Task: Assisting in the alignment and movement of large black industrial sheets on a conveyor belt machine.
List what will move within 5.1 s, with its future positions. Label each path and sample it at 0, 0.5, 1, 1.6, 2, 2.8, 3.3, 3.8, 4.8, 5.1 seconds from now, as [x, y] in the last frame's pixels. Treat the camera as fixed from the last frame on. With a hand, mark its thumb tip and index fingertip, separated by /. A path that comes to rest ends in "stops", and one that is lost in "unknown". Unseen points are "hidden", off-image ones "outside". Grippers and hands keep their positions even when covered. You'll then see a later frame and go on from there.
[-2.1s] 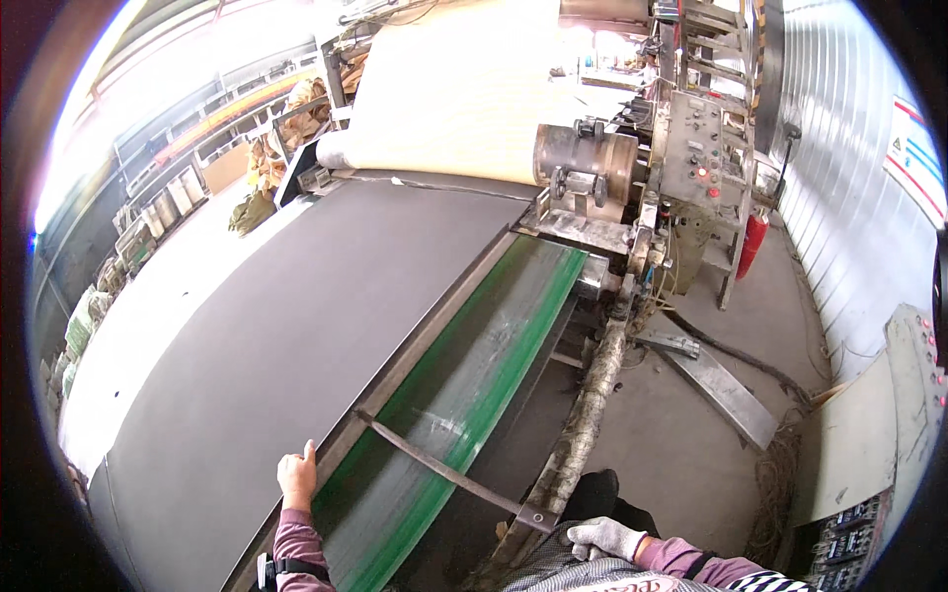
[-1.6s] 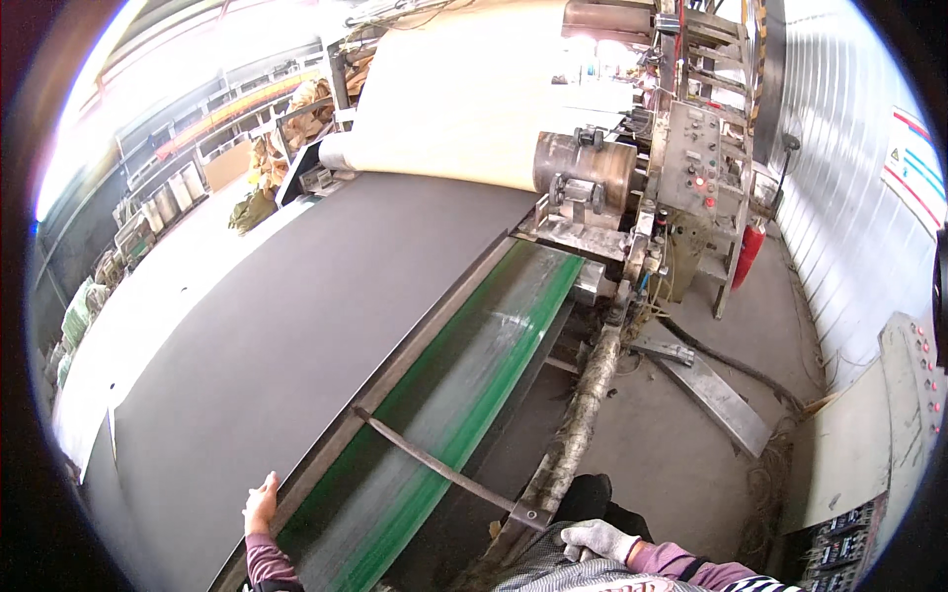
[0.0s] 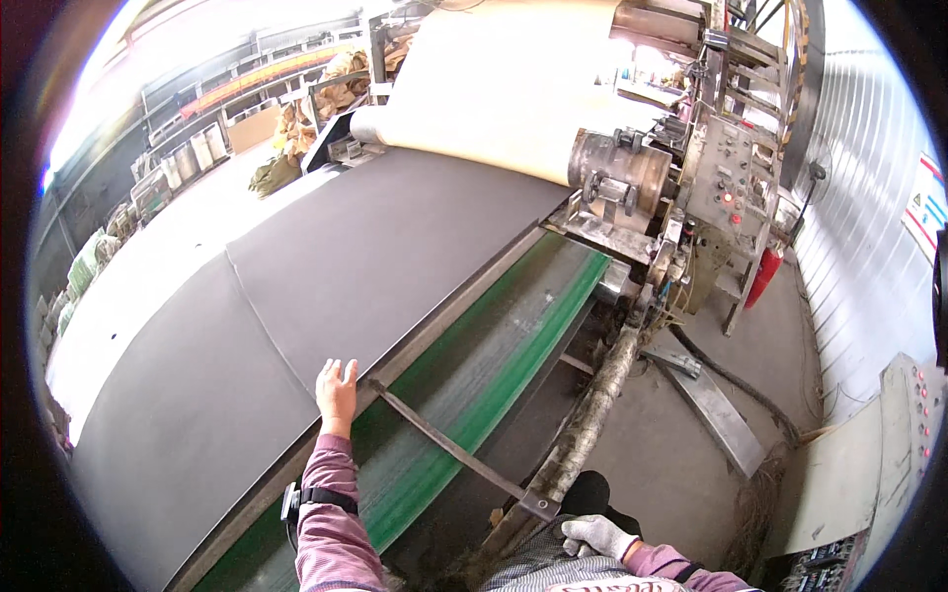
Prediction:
large black sheet: [185, 414] [210, 390] [257, 350] [327, 299] [334, 278] [298, 306] [332, 285] [335, 280] [458, 189] [458, 189]
large black sheet: hidden hidden hidden hidden [94, 488] [94, 488] [94, 488] [94, 488] [265, 344] [285, 320]
left hand: [349, 367]/[335, 373] [253, 470]/[233, 473] [280, 426]/[269, 433] [299, 422]/[294, 434] [344, 367]/[343, 367] [314, 419]/[301, 422] [276, 457]/[254, 448] [366, 362]/[335, 368] [263, 433]/[254, 441] [228, 478]/[228, 491]
right hand: [567, 528]/[565, 539] [572, 526]/[571, 538] [569, 527]/[565, 536] [565, 529]/[560, 537] [563, 527]/[560, 538] [538, 551]/[532, 540] [537, 541]/[537, 544] [547, 533]/[554, 529] [536, 530]/[542, 526] [533, 530]/[536, 524]

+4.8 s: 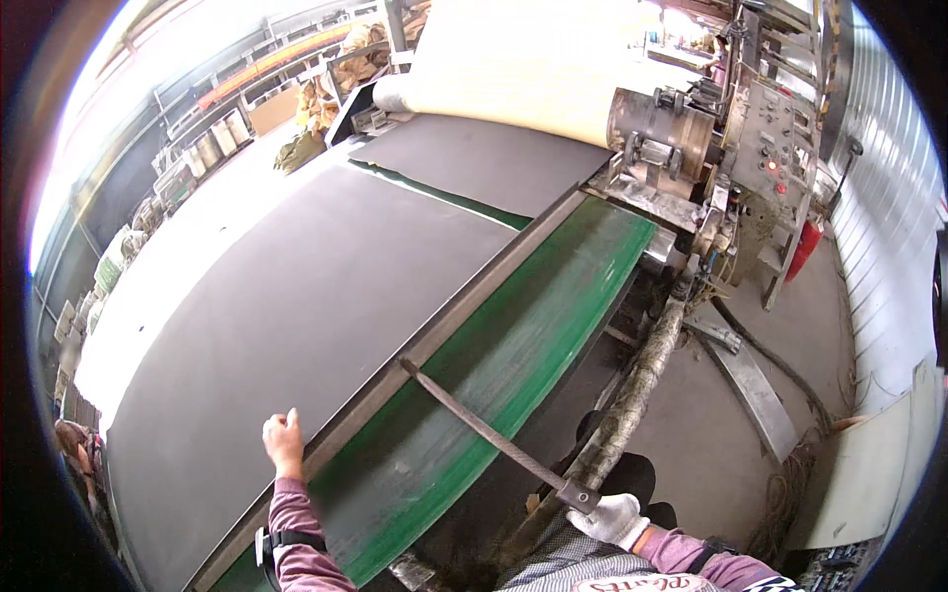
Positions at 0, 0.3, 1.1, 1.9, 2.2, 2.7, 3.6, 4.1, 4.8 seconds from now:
large black sheet: [281, 333] [307, 301] [363, 260] [312, 296] [366, 257] [408, 224] [455, 180] [455, 180] hidden
large black sheet: hidden hidden hidden [133, 511] [133, 511] [133, 511] [243, 373] [301, 312] [357, 262]
left hand: [291, 417]/[282, 425] [257, 464]/[257, 476] [356, 385]/[348, 375] [372, 374]/[363, 386] [302, 440]/[296, 426] [377, 370]/[362, 368] [339, 384]/[329, 386] [252, 477]/[250, 486] [358, 364]/[361, 374]

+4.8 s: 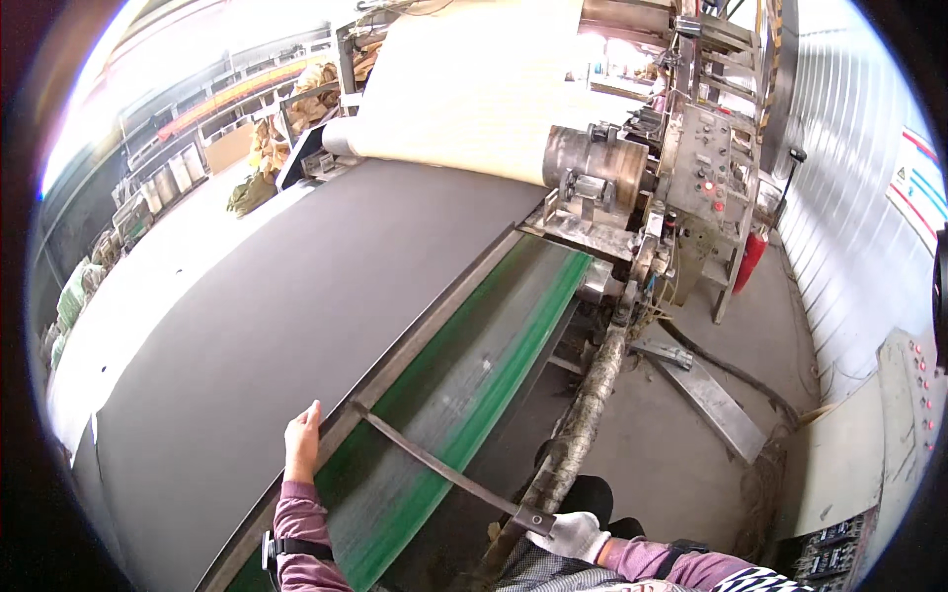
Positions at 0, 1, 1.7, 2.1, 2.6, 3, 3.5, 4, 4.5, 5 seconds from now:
large black sheet: [304, 311] [309, 294] [326, 286] [436, 192] [436, 192] [436, 192] [436, 192] hidden hidden hidden
large black sheet: hidden hidden hidden [178, 440] [202, 413] [252, 367] [285, 337] [309, 306] [297, 302] [329, 295]
left hand: [313, 407]/[317, 417] [305, 438]/[299, 446] [334, 409]/[327, 418] [252, 487]/[230, 489] [297, 435]/[286, 434] [216, 509]/[218, 524] [294, 440]/[292, 460] [308, 430]/[307, 414] [292, 455]/[276, 460] [340, 409]/[334, 397]

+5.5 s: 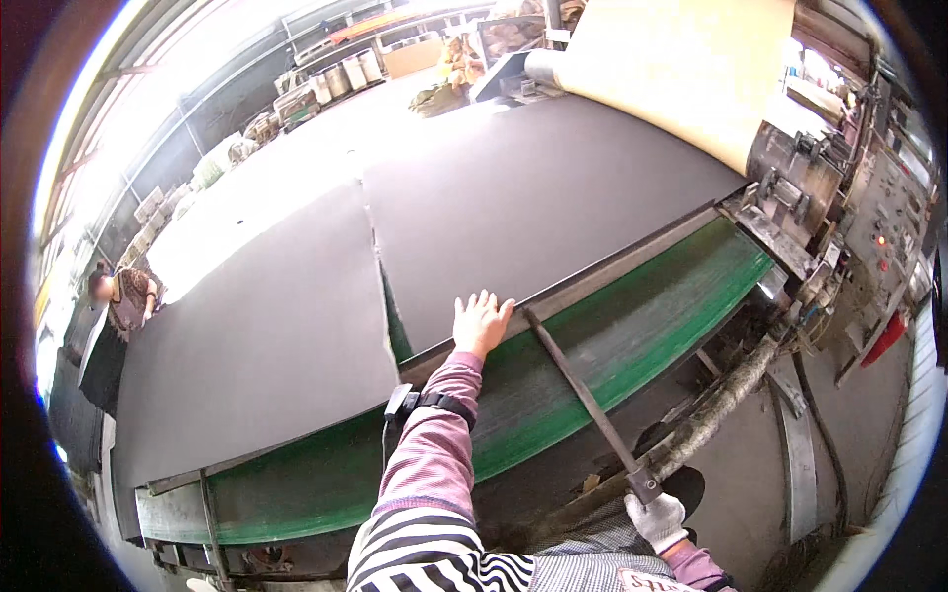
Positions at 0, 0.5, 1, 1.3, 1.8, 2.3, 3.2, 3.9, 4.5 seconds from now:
large black sheet: [533, 200] [646, 145] [646, 145] [646, 145] [646, 145] hidden hidden hidden hidden
large black sheet: [259, 340] [259, 340] [394, 247] [428, 234] [531, 207] [547, 192] [523, 205] [533, 204] [582, 177]
large black sheet: hidden hidden hidden hidden hidden [266, 286] [266, 286] [266, 286] [348, 280]
left hand: [504, 313]/[497, 299] [473, 430]/[462, 362] [457, 309]/[448, 297] [312, 358]/[295, 375] [443, 336]/[428, 338] [554, 283]/[541, 285] [391, 368]/[382, 356] [540, 300]/[538, 287] [342, 375]/[313, 371]
right hand: [627, 499]/[636, 497] [628, 503]/[638, 501] [624, 505]/[630, 501] [620, 509]/[624, 501] [618, 509]/[621, 508] [632, 498]/[631, 497] [655, 501]/[647, 505] stops

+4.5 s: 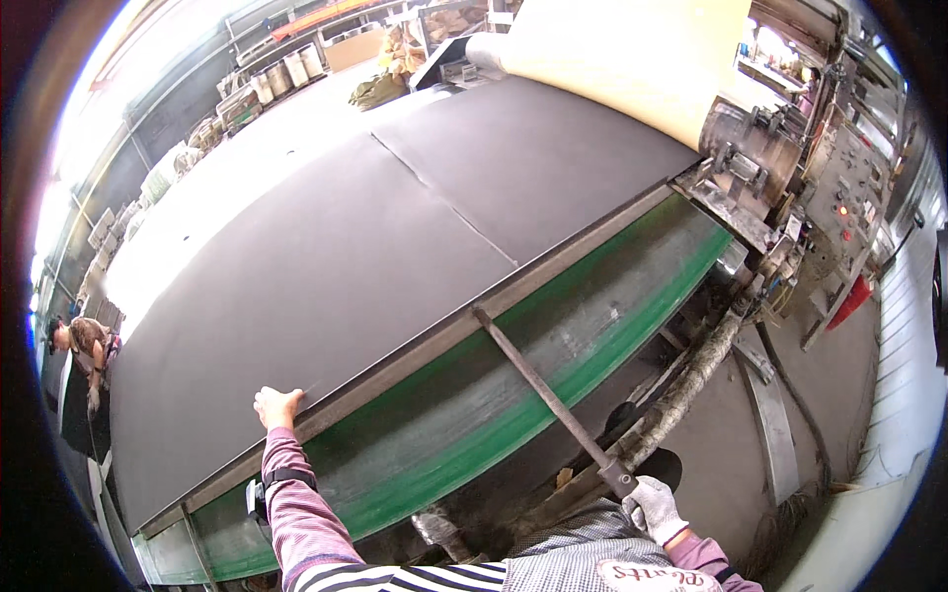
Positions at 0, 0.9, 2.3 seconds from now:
large black sheet: [289, 296] [403, 223] [459, 202]
left hand: [298, 392]/[270, 391] [307, 380]/[300, 393] [351, 376]/[350, 363]

